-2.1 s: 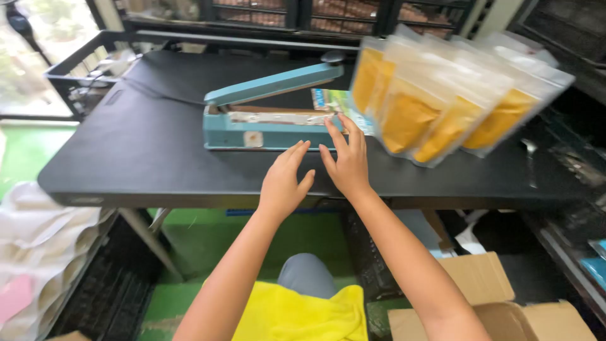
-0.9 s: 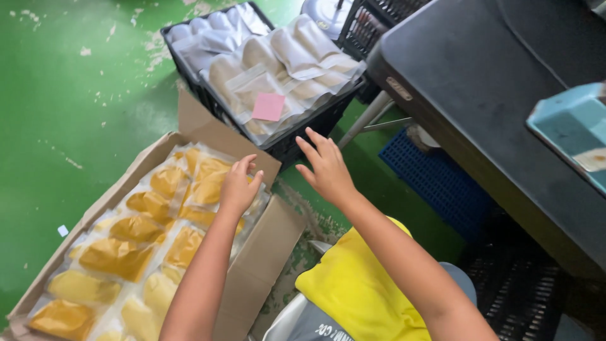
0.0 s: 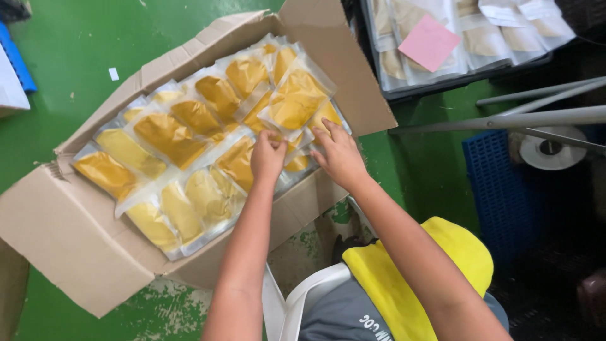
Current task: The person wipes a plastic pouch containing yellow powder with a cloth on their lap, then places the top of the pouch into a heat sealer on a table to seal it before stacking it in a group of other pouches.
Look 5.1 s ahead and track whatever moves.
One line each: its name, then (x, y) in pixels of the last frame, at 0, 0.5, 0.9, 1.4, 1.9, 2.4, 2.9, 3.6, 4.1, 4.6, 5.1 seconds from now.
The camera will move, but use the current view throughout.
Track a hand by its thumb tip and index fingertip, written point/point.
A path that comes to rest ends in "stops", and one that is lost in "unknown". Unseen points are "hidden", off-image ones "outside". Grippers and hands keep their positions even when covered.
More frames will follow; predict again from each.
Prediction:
clear pouch of yellow powder: (296, 99) (299, 100) (304, 104) (311, 112) (314, 124) (330, 129) (406, 173) (520, 301) outside outside outside
yellow cloth with dark trim: (417, 279) (417, 279) (417, 279) (417, 279) (417, 279) (417, 279) (417, 279) (417, 279) (417, 279) (417, 279) (412, 295)
left hand: (286, 140)/(276, 136) (288, 127)/(287, 133) (298, 127)/(298, 133) (316, 142)/(317, 149) (286, 153)/(294, 160) (303, 137)/(299, 141) (367, 126)/(355, 127) (535, 258)/(509, 249) outside/(580, 323) outside outside
right hand: (312, 153)/(313, 129) (310, 161)/(311, 140) (321, 138)/(326, 128) (317, 128)/(318, 129) (320, 141)/(333, 135) (344, 156)/(352, 142) (419, 214)/(426, 186) outside/(521, 310) outside outside outside

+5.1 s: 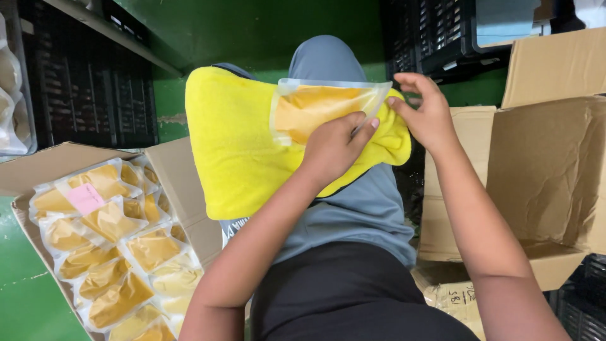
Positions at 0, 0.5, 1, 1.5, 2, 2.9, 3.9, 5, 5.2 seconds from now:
clear pouch of yellow powder: (324, 110) (294, 85) (275, 70) (279, 67) (262, 65) (197, 75) (317, 94) (320, 98) (321, 97)
yellow cloth with dark trim: (284, 142) (303, 132) (288, 116) (290, 133) (288, 131) (285, 131) (293, 128) (300, 127) (301, 126)
left hand: (376, 122)/(361, 141) (310, 87)/(304, 117) (274, 69)/(275, 99) (276, 60)/(277, 92) (253, 60)/(258, 91) (171, 58)/(189, 95) (371, 125)/(359, 124) (372, 133)/(364, 131) (370, 128)/(363, 129)
right hand: (389, 101)/(396, 78) (415, 51)/(413, 46) (375, 90)/(380, 92) (413, 113)/(414, 92) (340, 31)/(346, 33) (232, 93)/(235, 90) (370, 111)/(368, 125) (377, 105)/(381, 116) (382, 98)/(386, 113)

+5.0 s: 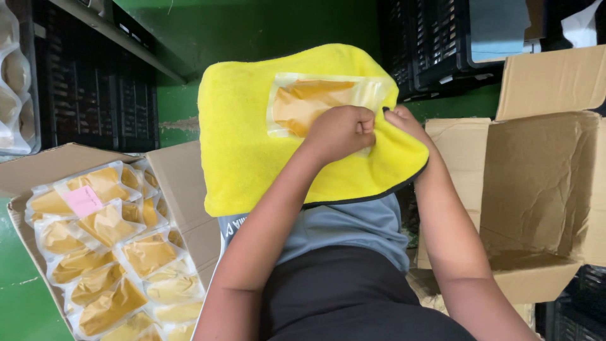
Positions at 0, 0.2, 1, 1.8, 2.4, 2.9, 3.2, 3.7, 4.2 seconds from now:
clear pouch of yellow powder: (324, 104) (324, 104) (323, 120) (320, 116) stops
yellow cloth with dark trim: (303, 133) (304, 131) (301, 138) (301, 133) (295, 134) (292, 134) (293, 135) (294, 136) (289, 136)
left hand: (373, 139)/(365, 137) (372, 134)/(364, 136) (372, 80)/(365, 83) (369, 82)/(359, 91) (364, 81)/(358, 91) (360, 76)/(358, 85) (360, 82)/(356, 91) (363, 83)/(358, 89) (359, 80)/(353, 85)
right hand: (377, 114)/(381, 125) (382, 107)/(385, 122) (382, 106)/(381, 108) (375, 108)/(369, 87) (377, 104)/(369, 94) (381, 96)/(372, 93) (368, 103)/(370, 85) (379, 98)/(374, 99) (360, 111)/(361, 93)

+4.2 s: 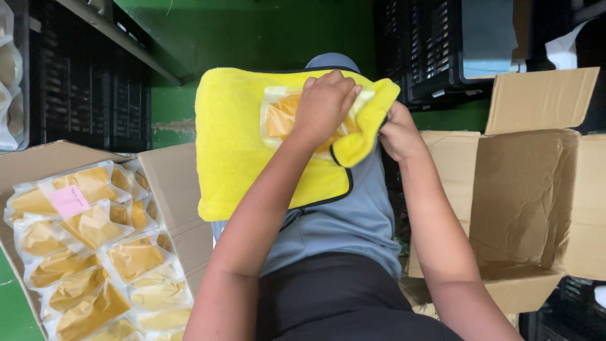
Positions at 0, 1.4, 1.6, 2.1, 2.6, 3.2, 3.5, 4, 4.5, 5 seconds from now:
clear pouch of yellow powder: (316, 120) (278, 52) (285, 56) (328, 115) (328, 117) (327, 120) (329, 117) (330, 126) (328, 128) (326, 128)
yellow cloth with dark trim: (290, 140) (305, 142) (319, 139) (294, 141) (293, 141) stops
left hand: (359, 89)/(352, 93) (270, 17)/(232, 32) (277, 49)/(272, 69) (367, 149)/(363, 147) (370, 157)/(354, 162) (374, 155)/(359, 158) (378, 153)/(365, 158) (360, 106)/(365, 103) (375, 96)/(342, 103) (368, 97)/(350, 112)
right hand: (359, 119)/(360, 101) (384, 124)/(381, 113) (380, 128)/(376, 118) (376, 133)/(370, 127) (368, 142)/(367, 123) (374, 133)/(370, 122) (379, 124)/(375, 117) (380, 124)/(377, 122) (375, 123)/(372, 113) (372, 118)/(370, 108)

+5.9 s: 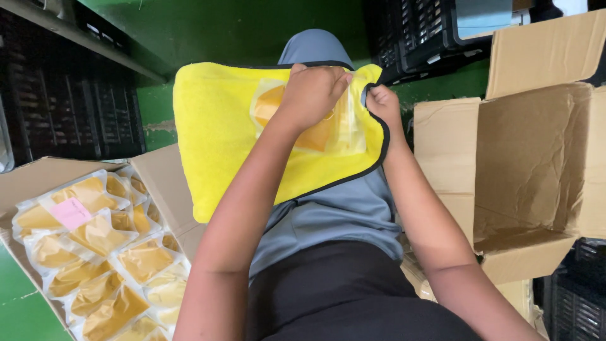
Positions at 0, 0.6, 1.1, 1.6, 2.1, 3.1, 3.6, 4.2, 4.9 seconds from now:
clear pouch of yellow powder: (309, 116) (309, 117) (309, 115) (313, 112) (311, 117) (310, 105) (313, 102) (307, 114) (317, 107)
left hand: (349, 76)/(342, 90) (344, 77)/(342, 89) (347, 74)/(343, 86) (346, 74)/(346, 86) (349, 80)/(349, 89) (330, 61)/(328, 76) (311, 68)/(315, 78) (344, 78)/(340, 89) (331, 83)/(331, 84)
right hand: (363, 91)/(358, 96) (358, 90)/(350, 86) (360, 83)/(353, 76) (379, 76)/(371, 74) (357, 85)/(356, 74) (355, 131)/(351, 111) (388, 99)/(382, 95) (358, 76)/(358, 63) (417, 86)/(421, 62)

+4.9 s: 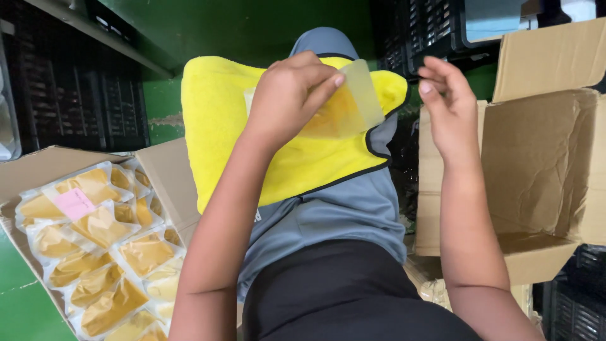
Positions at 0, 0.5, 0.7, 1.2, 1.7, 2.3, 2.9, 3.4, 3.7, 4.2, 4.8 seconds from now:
clear pouch of yellow powder: (324, 102) (314, 104) (323, 93) (326, 81) (319, 70) (315, 25) (308, 50) (328, 60) (328, 52) outside outside
left hand: (338, 79)/(338, 80) (305, 148)/(301, 90) (319, 136)/(304, 115) (321, 153)/(301, 106) (319, 147)/(302, 110) (318, 103)/(294, 53) (324, 125)/(316, 93) (308, 95)/(314, 92) (332, 130)/(312, 71) (343, 21)/outside outside
right hand: (423, 84)/(428, 60) (340, 72)/(337, 68) (347, 54)/(368, 15) (321, 104)/(326, 90) (311, 102)/(320, 74) (317, 47)/(321, 23) (324, 79)/(328, 66) (334, 69)/(336, 45) (339, 70)/(347, 55) outside unknown

